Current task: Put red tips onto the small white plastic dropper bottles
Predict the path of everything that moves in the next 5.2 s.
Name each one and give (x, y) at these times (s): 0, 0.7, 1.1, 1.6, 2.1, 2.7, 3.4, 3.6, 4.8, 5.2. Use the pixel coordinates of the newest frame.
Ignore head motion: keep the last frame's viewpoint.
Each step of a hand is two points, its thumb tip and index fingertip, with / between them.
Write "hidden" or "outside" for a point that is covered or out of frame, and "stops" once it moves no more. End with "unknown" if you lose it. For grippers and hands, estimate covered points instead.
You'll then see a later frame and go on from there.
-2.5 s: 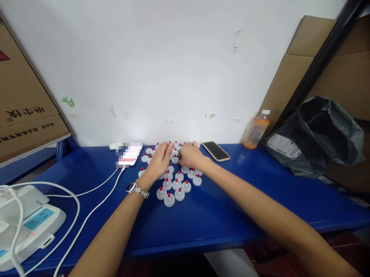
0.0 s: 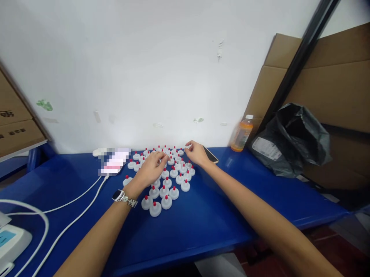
pile of white dropper caps with red tips: (162, 177) (162, 177) (162, 177) (162, 177) (162, 177) (162, 177) (162, 177) (162, 177) (156, 174) (160, 168)
white plastic dropper cap: (187, 148) (166, 151) (157, 154) (161, 154) (161, 153) (162, 154) (164, 154) hidden hidden hidden
left hand: (169, 156)/(169, 163) (167, 153)/(167, 148) (161, 154)/(157, 151) (164, 156)/(165, 151) (164, 153)/(166, 153) (165, 154)/(166, 155) (163, 150)/(168, 152) unknown
right hand: (186, 149)/(185, 147) (171, 148)/(172, 150) (174, 168)/(174, 169) (173, 166)/(175, 167) (173, 154)/(172, 155) (175, 152)/(176, 155) (166, 151)/(172, 155) (169, 152)/(174, 156) (173, 193)/(181, 161) (167, 184)/(173, 159)

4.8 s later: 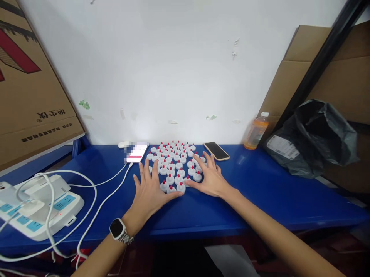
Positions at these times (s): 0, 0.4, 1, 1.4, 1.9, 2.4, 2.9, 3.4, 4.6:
pile of white dropper caps with red tips: (173, 164) (176, 159) (175, 154) (176, 151) stops
left hand: (180, 191)/(158, 160) (184, 180)/(165, 153) (185, 174)/(169, 149) (184, 168)/(176, 151) (184, 173)/(175, 152) (174, 169)/(173, 169) (183, 163)/(182, 162) (182, 159)/(181, 167) (179, 154)/(177, 162)
right hand: (187, 181)/(194, 155) (181, 174)/(187, 153) (182, 167)/(188, 148) (181, 162)/(182, 151) (181, 164)/(182, 150) (180, 168)/(177, 160) (183, 167)/(181, 167) (186, 163)/(185, 165) (189, 155)/(188, 164)

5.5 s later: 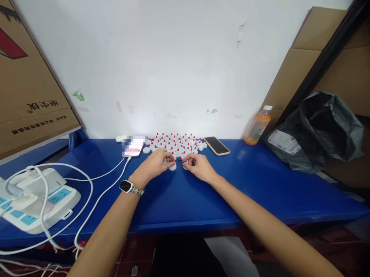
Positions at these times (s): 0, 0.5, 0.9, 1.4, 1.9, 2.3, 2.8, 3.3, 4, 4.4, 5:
white plastic dropper cap: (186, 164) (183, 156) (187, 155) (184, 157) (178, 171) (180, 168) stops
white plastic dropper cap: hidden hidden hidden hidden hidden (176, 154) (183, 153) (182, 153) (191, 149) (192, 152) hidden
small red tip: hidden hidden hidden hidden hidden hidden hidden hidden (170, 178) (170, 178) (175, 159)
left hand: (175, 163)/(173, 163) (181, 150)/(179, 156) (185, 151)/(184, 162) (181, 159)/(183, 156) (168, 158)/(165, 159) (174, 149)/(172, 153) (179, 147)/(177, 157) (179, 146)/(176, 156) (181, 151)/(183, 153) (176, 167)/(171, 166) (178, 160)/(176, 164)
right hand: (184, 164)/(183, 164) (186, 152)/(185, 161) (190, 149)/(189, 160) (185, 155)/(185, 153) (176, 169)/(177, 168) (182, 158)/(182, 152) (181, 155)/(180, 158) (181, 153)/(185, 161) (188, 149)/(188, 153) (189, 153)/(190, 153) (187, 153)/(189, 156)

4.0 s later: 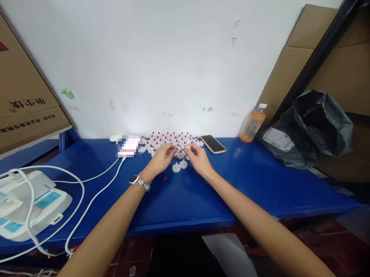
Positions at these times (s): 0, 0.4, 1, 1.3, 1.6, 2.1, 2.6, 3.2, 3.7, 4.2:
small red tip: (165, 178) (165, 178) (171, 159) (170, 154) hidden hidden hidden hidden hidden hidden
white plastic dropper cap: hidden hidden hidden hidden hidden (171, 154) (177, 149) (181, 146) (180, 154) hidden
left hand: (177, 151)/(178, 152) (172, 167)/(166, 167) (174, 160)/(171, 164) (170, 156)/(173, 155) (169, 172)/(169, 165) (170, 167)/(167, 164) (167, 146)/(169, 146) (177, 142)/(175, 150) (174, 153)/(173, 157) (163, 161)/(163, 155)
right hand: (184, 149)/(183, 153) (184, 152)/(185, 153) (183, 153)/(184, 155) (178, 158)/(176, 158) (168, 168)/(167, 167) (169, 154)/(171, 153) (177, 144)/(175, 144) (176, 149)/(176, 147) (182, 150)/(183, 148) (163, 156)/(161, 158)

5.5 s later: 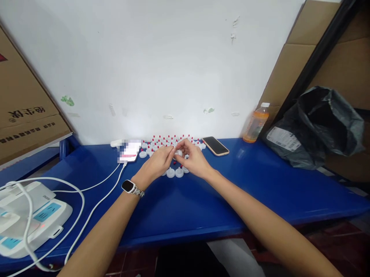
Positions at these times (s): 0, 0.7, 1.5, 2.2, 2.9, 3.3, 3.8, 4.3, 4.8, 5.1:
white plastic dropper cap: (179, 154) (187, 157) (186, 169) (186, 169) (186, 169) hidden hidden hidden hidden hidden
white plastic dropper cap: hidden hidden hidden hidden (161, 152) (178, 152) (176, 151) (177, 149) (183, 158) hidden
left hand: (176, 151)/(175, 158) (170, 143)/(166, 156) (162, 152)/(163, 162) (154, 157)/(156, 154) (159, 149)/(159, 150) (177, 152)/(174, 158) (174, 144)/(169, 155) (175, 144)/(172, 154) (174, 155)/(174, 159) (164, 156)/(165, 160)
right hand: (176, 155)/(177, 149) (181, 154)/(183, 157) (167, 154)/(166, 155) (161, 161)/(159, 163) (165, 154)/(164, 148) (178, 152)/(179, 160) (176, 156)/(175, 152) (180, 147)/(182, 155) (180, 152)/(181, 152) (171, 155)/(170, 155)

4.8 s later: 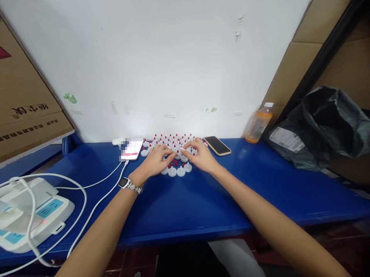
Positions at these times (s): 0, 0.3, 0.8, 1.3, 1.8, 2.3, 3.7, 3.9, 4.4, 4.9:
white plastic dropper cap: hidden hidden hidden (172, 152) (179, 153) (192, 144) hidden hidden hidden hidden
left hand: (176, 154)/(175, 158) (166, 155)/(167, 159) (164, 160)/(164, 161) (168, 163)/(164, 162) (177, 153)/(176, 156) (163, 140)/(162, 152) (169, 150)/(169, 152) (176, 151)/(174, 152) (175, 144)/(176, 154) (177, 147)/(175, 159)
right hand: (182, 151)/(183, 151) (173, 154)/(171, 154) (168, 158)/(165, 160) (171, 150)/(172, 150) (177, 156)/(178, 151) (189, 146)/(185, 143) (178, 145)/(177, 145) (179, 154)/(177, 152) (179, 150)/(173, 146) (177, 157)/(179, 156)

